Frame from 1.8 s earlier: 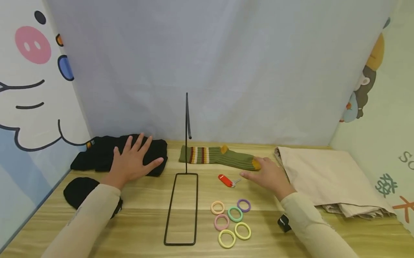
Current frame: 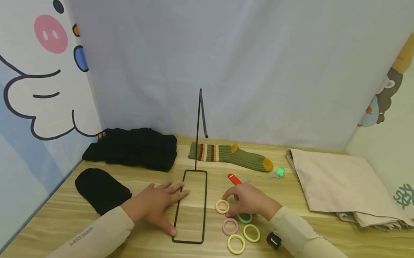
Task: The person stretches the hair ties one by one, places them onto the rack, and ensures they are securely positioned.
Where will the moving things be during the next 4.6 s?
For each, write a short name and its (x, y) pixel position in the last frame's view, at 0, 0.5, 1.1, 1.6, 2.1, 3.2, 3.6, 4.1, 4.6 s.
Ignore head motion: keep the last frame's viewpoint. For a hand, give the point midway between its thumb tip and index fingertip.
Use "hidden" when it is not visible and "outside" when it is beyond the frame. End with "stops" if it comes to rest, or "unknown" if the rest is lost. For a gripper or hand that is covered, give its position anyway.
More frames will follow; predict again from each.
peach hair tie: (223, 206) (222, 193) (205, 134) (201, 118) stops
purple hair tie: (254, 208) (254, 208) (254, 208) (254, 208) (254, 208) (251, 196) (231, 184) (207, 152) (206, 121)
right hand: (221, 204) (220, 192) (210, 140) (221, 146) (238, 186) (245, 194) (228, 182) (207, 152) (204, 132)

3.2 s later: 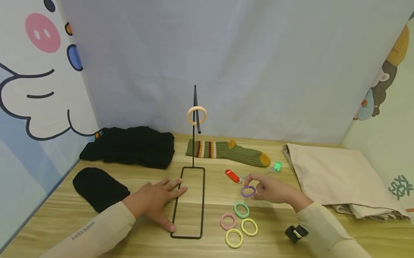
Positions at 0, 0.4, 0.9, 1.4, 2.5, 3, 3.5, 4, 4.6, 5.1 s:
purple hair tie: (248, 191) (228, 180) (203, 149) (202, 118) (197, 118) stops
mint green hair tie: (241, 210) (241, 210) (241, 210) (241, 210) (241, 210) (241, 210) (241, 210) (240, 206) (222, 192) (209, 165)
right hand: (242, 189) (225, 178) (202, 149) (199, 129) (230, 186) (242, 206) (239, 206) (237, 203) (220, 189) (209, 165)

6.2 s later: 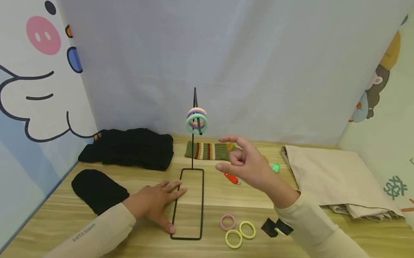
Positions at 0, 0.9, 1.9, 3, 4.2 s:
pink hair tie: (227, 222) (227, 222) (225, 219) (210, 187) (199, 127)
right hand: (215, 152) (224, 207) (223, 214) (210, 184) (209, 142)

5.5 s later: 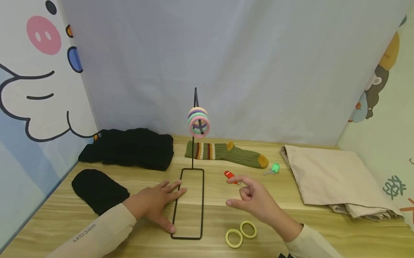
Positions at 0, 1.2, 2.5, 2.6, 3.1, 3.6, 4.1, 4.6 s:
yellow hair tie: (234, 239) (233, 240) (215, 205) (213, 202) (206, 182) (208, 159) (206, 132) (200, 129)
right hand: (223, 189) (230, 234) (213, 202) (212, 199) (205, 180) (209, 160) (208, 138) (216, 148)

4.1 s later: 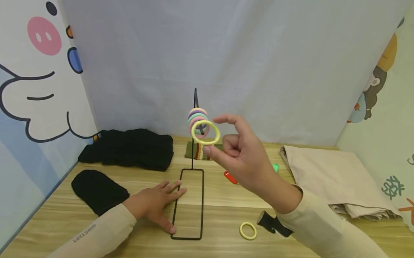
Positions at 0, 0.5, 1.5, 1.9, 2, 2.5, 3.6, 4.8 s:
yellow hair tie: (248, 231) (248, 231) (248, 231) (248, 231) (248, 231) (248, 231) (236, 214) (206, 140)
right hand: (207, 138) (216, 148) (234, 178) (238, 200) (239, 207) (245, 226) (232, 211) (206, 145)

